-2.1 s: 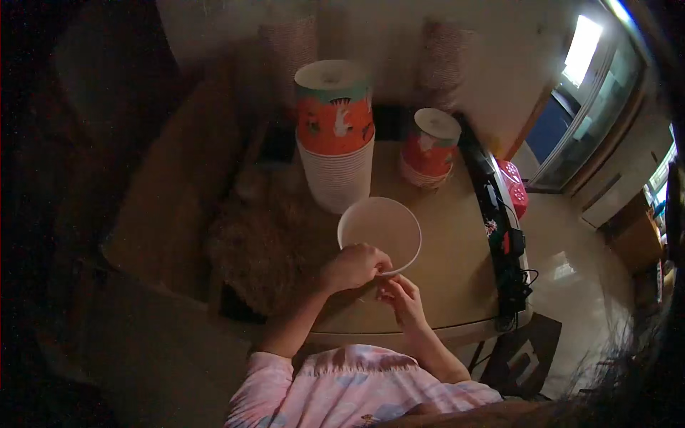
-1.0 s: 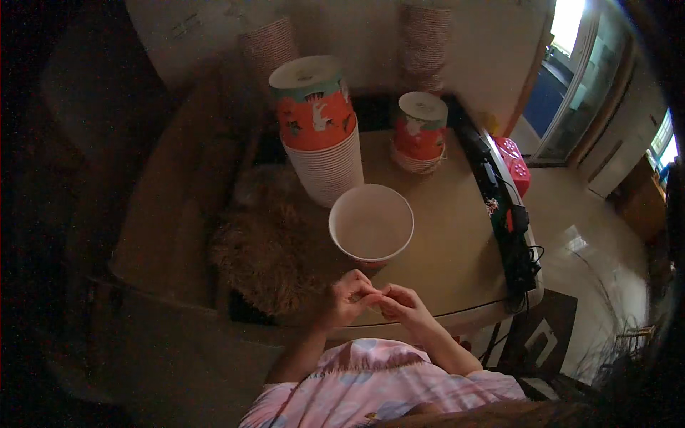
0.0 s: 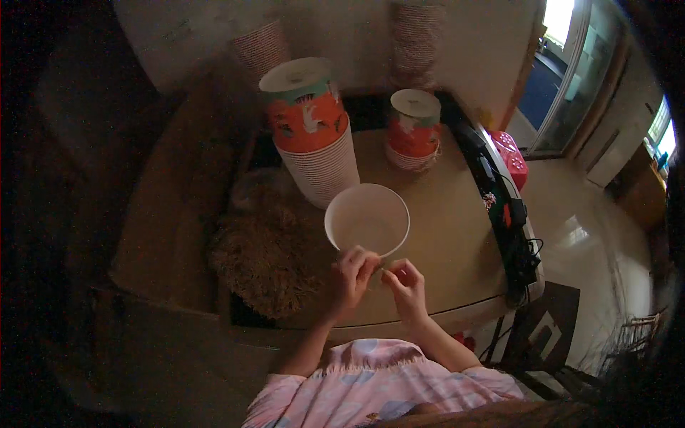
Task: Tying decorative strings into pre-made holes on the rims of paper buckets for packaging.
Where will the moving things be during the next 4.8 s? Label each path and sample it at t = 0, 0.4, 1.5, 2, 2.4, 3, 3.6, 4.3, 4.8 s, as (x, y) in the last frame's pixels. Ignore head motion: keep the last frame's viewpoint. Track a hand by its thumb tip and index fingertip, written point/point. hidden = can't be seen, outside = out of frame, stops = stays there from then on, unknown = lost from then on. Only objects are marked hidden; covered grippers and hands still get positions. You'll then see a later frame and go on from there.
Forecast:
orange paper bucket with white interior: (367, 224) (365, 222) (351, 230) (352, 227) (352, 228) (351, 227) (355, 244) stops
piece of twine: (380, 274) (378, 272) (383, 265) (391, 250) (391, 250) (395, 243) (399, 249) (413, 323) (427, 329)
left hand: (376, 261)/(373, 259) (379, 256)/(387, 250) (382, 249)/(380, 248) (385, 245)/(383, 243) (383, 244)/(383, 241) (377, 236)/(374, 234) (383, 254)/(385, 241) (389, 290)/(385, 290) (399, 284)/(391, 304)
right hand: (386, 273)/(389, 272) (386, 261)/(388, 260) (387, 253)/(387, 252) (392, 249)/(392, 247) (394, 248)/(394, 247) (399, 246)/(401, 237) (411, 252)/(409, 252) (401, 284)/(401, 286) (413, 295)/(415, 294)

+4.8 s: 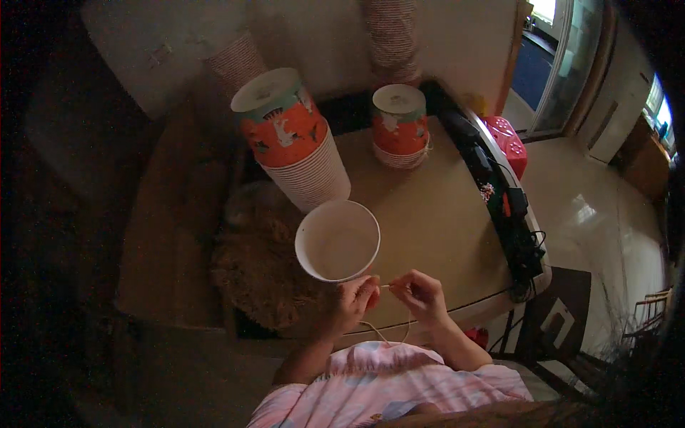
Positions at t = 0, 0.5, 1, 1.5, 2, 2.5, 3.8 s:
piece of twine: (407, 325) (408, 327) (407, 326) (412, 324) (417, 335) (414, 338) (411, 319)
left hand: (374, 278)/(370, 298) (381, 286)/(380, 294) (374, 284)/(376, 288) (382, 274)/(385, 255) (386, 284)/(378, 288) (385, 285)/(373, 292) (378, 267)/(376, 264)
right hand: (392, 290)/(395, 288) (393, 289)/(394, 287) (390, 283)/(392, 284) (390, 268)/(386, 271) (392, 288)/(391, 283) (388, 291)/(390, 290) (385, 273)/(387, 270)

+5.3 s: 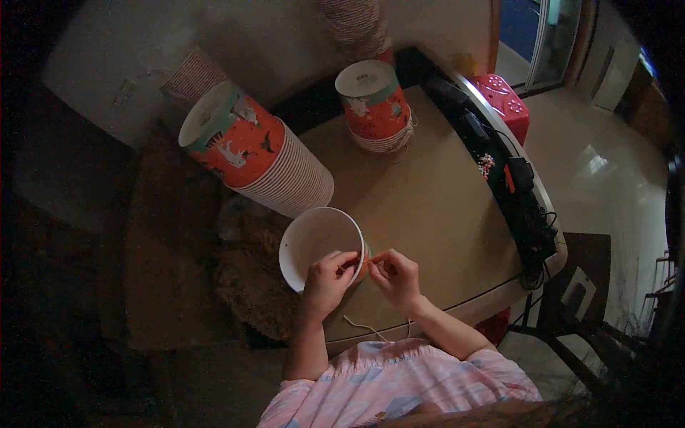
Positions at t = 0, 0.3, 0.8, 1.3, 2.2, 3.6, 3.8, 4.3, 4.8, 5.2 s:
orange paper bucket with white interior: (322, 250) (326, 250) (324, 248) (316, 247) (335, 235) (331, 236) (329, 237) (327, 242) stops
piece of twine: (409, 325) (409, 324) (386, 298) (359, 296) (381, 235) (382, 238) (388, 243) (378, 247) stops
left hand: (354, 265)/(355, 254) (359, 264)/(359, 256) (342, 261)/(339, 258) (355, 255)/(344, 236) (376, 224)/(381, 236) (382, 230)/(386, 234) (382, 245)/(384, 241) (372, 256)/(370, 251) (369, 249)/(365, 245) (366, 246)/(361, 244)
right hand: (371, 266)/(377, 262) (370, 266)/(375, 261) (387, 264)/(386, 250) (360, 255)/(350, 234) (378, 237)/(378, 233) (387, 236)/(387, 239) (391, 233)/(392, 236) (388, 241)/(385, 241) stops

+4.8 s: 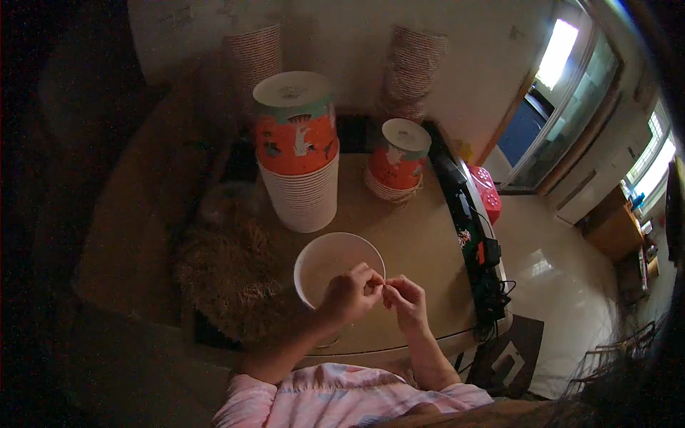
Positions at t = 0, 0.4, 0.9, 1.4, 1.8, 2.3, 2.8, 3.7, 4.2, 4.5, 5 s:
piece of twine: (383, 287) (381, 286) (383, 286) (381, 287) (373, 285) (372, 286) (375, 283) (366, 282) stops
left hand: (381, 289)/(377, 285) (377, 285)/(373, 283) (379, 287)/(376, 287) (376, 287)/(374, 285) (367, 283)/(365, 281) (370, 283)/(367, 280) (373, 283)/(369, 277) (363, 280)/(361, 279) stops
right hand: (388, 287)/(383, 287) (389, 287)/(384, 287) (388, 288)/(382, 287) (387, 290)/(383, 288) (382, 287)/(381, 284) (378, 289)/(380, 285) (379, 285)/(381, 281) (371, 284)/(374, 281) stops

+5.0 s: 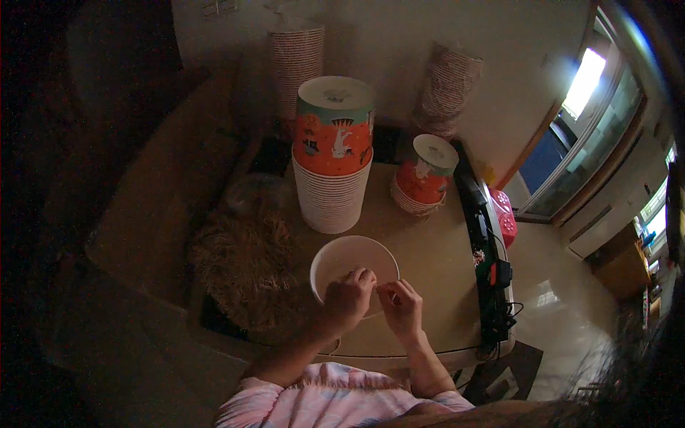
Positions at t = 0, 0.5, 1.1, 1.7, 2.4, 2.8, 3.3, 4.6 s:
orange paper bucket with white interior: (354, 276) (356, 275) (349, 273) (377, 283) (393, 275) (392, 276) (355, 261) (352, 261)
piece of twine: (376, 288) (381, 287) (388, 292) (386, 273) (397, 279) (390, 284) (391, 314) (376, 293)
left hand: (373, 283)/(370, 281) (379, 280)/(375, 279) (377, 285)/(378, 294) (358, 276)/(363, 283) (367, 292)/(385, 288) (359, 299)/(372, 290) (366, 281)/(364, 276) (366, 292)/(371, 282)
right hand: (383, 290)/(383, 289) (386, 289)/(387, 288) (391, 296)/(394, 295) (425, 273)/(424, 275) (372, 321)/(369, 313) (412, 307)/(410, 299) (439, 354)/(437, 350) (383, 291)/(381, 291)

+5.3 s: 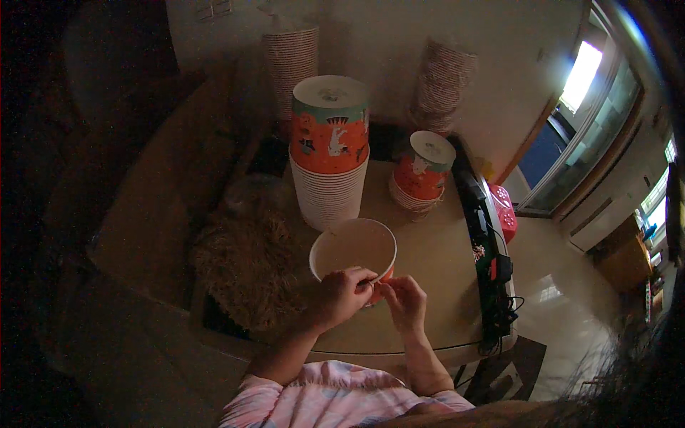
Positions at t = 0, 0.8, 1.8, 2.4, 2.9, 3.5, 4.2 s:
orange paper bucket with white interior: (353, 258) (354, 259) (355, 259) (363, 264) (360, 265) (365, 271) (361, 272)
piece of twine: (379, 285) (382, 284) (383, 284) (396, 294) (395, 295) (389, 287) (399, 290)
left hand: (372, 285)/(374, 277) (372, 287)/(375, 279) (373, 289)/(377, 278) (391, 292)/(391, 286) (387, 290)/(383, 287) (376, 277)/(372, 273) (390, 293)/(388, 290)
right hand: (382, 288)/(386, 285) (383, 295)/(393, 285) (385, 290)/(394, 286) (402, 293)/(407, 286) (408, 295)/(408, 286) (395, 295)/(401, 278) (412, 288)/(420, 282)

